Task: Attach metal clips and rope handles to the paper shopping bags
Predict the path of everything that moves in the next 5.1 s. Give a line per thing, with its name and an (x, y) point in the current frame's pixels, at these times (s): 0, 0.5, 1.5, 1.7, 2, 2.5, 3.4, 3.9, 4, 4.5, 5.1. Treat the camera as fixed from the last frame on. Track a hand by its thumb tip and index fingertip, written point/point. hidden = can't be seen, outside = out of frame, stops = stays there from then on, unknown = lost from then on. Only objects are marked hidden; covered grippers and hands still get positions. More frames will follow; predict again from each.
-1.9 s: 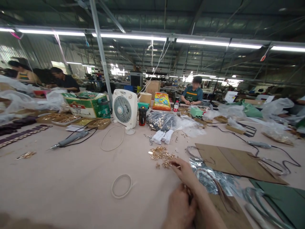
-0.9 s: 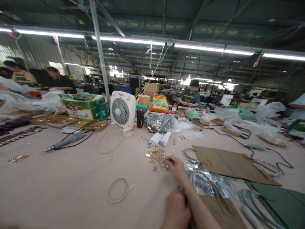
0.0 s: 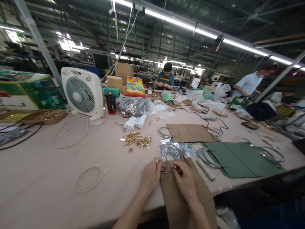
gold metal clip: (174, 167) (172, 170) (171, 167) (171, 168) (172, 168) (183, 166) (174, 170) (193, 167) (193, 166) (192, 166) (193, 160)
left hand: (160, 163)/(163, 162) (162, 164)/(165, 163) (170, 173)/(172, 168) (171, 174)/(173, 169) (171, 174)/(173, 170) (169, 170)/(170, 166) (171, 172)/(173, 172) (168, 157)/(176, 154) (177, 157)/(186, 155) (190, 159)/(191, 160) (187, 165)/(183, 158)
right hand: (175, 168)/(172, 164) (175, 170)/(172, 168) (173, 169)/(170, 165) (174, 170)/(170, 167) (173, 170)/(169, 168) (187, 167)/(185, 163) (176, 168)/(174, 167) (194, 168)/(193, 168) (194, 167)/(193, 168) (193, 167)/(192, 167) (195, 161)/(193, 161)

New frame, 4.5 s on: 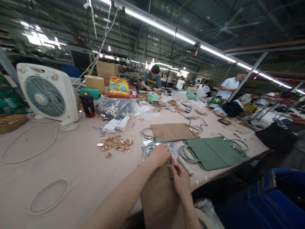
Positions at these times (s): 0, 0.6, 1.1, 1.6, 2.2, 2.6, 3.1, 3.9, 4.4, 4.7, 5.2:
plastic-wrapped brown handle: (153, 144) (153, 144) (153, 145) (152, 144) (153, 144) (152, 143) (140, 150) (132, 161) (133, 158) (138, 150) (140, 150)
gold metal clip: (171, 165) (173, 159) (172, 160) (172, 160) (170, 161) (168, 162) (159, 162) hidden hidden hidden hidden
gold metal clip: hidden hidden hidden hidden hidden hidden hidden (129, 149) (131, 146) (146, 154) (145, 166)
left hand: (170, 158)/(171, 159) (167, 165)/(163, 158) (168, 170)/(161, 158) (169, 169)/(163, 161) (167, 167)/(163, 162) (167, 175)/(162, 160) (151, 176)/(150, 166) (144, 175)/(149, 168) (145, 177)/(149, 174) (141, 165)/(141, 155) (145, 168)/(148, 163)
right hand: (171, 166)/(171, 166) (174, 160)/(173, 160) (173, 161)/(173, 161) (173, 162)/(172, 161) (171, 163)/(170, 161) (169, 165)/(170, 163) (160, 165)/(162, 162) (125, 152)/(127, 149) (131, 147)/(131, 146) (145, 156)/(148, 154) (148, 170)/(148, 163)

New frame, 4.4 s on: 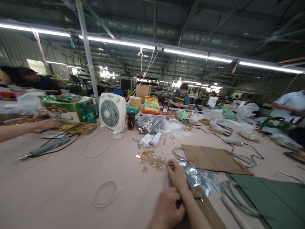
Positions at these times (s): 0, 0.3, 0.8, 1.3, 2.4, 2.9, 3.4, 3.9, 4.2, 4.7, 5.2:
plastic-wrapped brown handle: (169, 178) (176, 170) (178, 171) (179, 171) (180, 171) (180, 171) (179, 171) (180, 170) (180, 171) stops
gold metal clip: hidden hidden hidden hidden hidden hidden hidden hidden hidden (204, 203) (194, 200)
gold metal clip: (167, 164) (185, 178) (185, 192) (187, 195) (189, 197) (188, 194) (187, 195) (189, 196) (187, 198) (184, 202) (181, 203)
left hand: (184, 206)/(188, 204) (180, 189)/(179, 177) (185, 194)/(188, 190) (187, 199)/(190, 194) (187, 200)/(191, 195) (186, 196)/(188, 190) (187, 198)/(189, 195) (187, 197)/(191, 193) (190, 202)/(195, 196) (189, 207)/(189, 193) (181, 194)/(188, 189)
right hand: (167, 165)/(167, 164) (184, 180)/(186, 179) (189, 199)/(188, 190) (191, 199)/(190, 198) (192, 197)/(189, 198) (193, 199)/(191, 195) (192, 201)/(189, 199) (200, 195)/(189, 188) (192, 201)/(186, 196) (205, 207)/(204, 198) (195, 205)/(191, 198)

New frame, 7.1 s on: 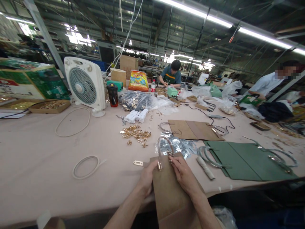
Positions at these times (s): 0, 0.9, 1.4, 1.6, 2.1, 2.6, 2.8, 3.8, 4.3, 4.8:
brown bag panel: (173, 196) (173, 196) (173, 195) (172, 195) (173, 194) (172, 194) (172, 194) (181, 190) (208, 208) outside
plastic-wrapped brown handle: (163, 138) (163, 138) (163, 138) (163, 138) (164, 136) (163, 137) (164, 138) (168, 137) (199, 144) (231, 144)
left hand: (159, 160)/(163, 163) (158, 161)/(162, 163) (159, 161)/(162, 161) (159, 161)/(162, 161) (159, 160)/(162, 161) (159, 160)/(162, 161) (161, 161)/(164, 162) (164, 170)/(165, 164) (199, 216)/(196, 183) (195, 202)/(201, 189)
right hand: (175, 165)/(168, 156) (175, 165)/(167, 160) (174, 165)/(167, 158) (174, 166)/(166, 158) (175, 168)/(169, 160) (176, 172)/(166, 163) (176, 174)/(169, 163) (168, 184)/(174, 165) (192, 211)/(200, 183) unknown

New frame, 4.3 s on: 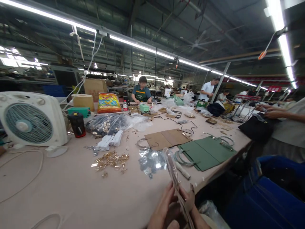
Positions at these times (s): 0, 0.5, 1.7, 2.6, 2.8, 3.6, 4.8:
brown bag panel: (182, 207) (199, 220) (161, 215) (164, 213) (163, 210) (163, 202) (161, 198)
plastic-wrapped brown handle: (168, 153) (183, 146) (143, 165) (142, 162) stops
left hand: (174, 218)/(171, 189) (165, 206)/(172, 192) (136, 194)/(137, 187) (137, 197)/(139, 187) (137, 201)/(140, 188) (138, 195)/(142, 192) (141, 193)/(142, 192)

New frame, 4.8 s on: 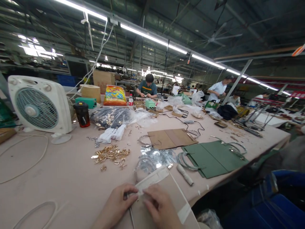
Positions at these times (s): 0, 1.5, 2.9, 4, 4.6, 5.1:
brown bag panel: (160, 204) (161, 208) (160, 224) (161, 224) (160, 223) (162, 219)
small silver metal plate: hidden (174, 160) (139, 189) (137, 197) (134, 196) (135, 198)
left hand: (138, 194)/(140, 193) (136, 196)/(137, 191) (135, 207)/(138, 194) (141, 206)/(139, 191) stops
right hand: (149, 198)/(145, 189) (175, 159)/(174, 160) (138, 188)/(140, 193) (136, 193)/(137, 197) (137, 195)/(135, 196) (138, 196)/(137, 195)

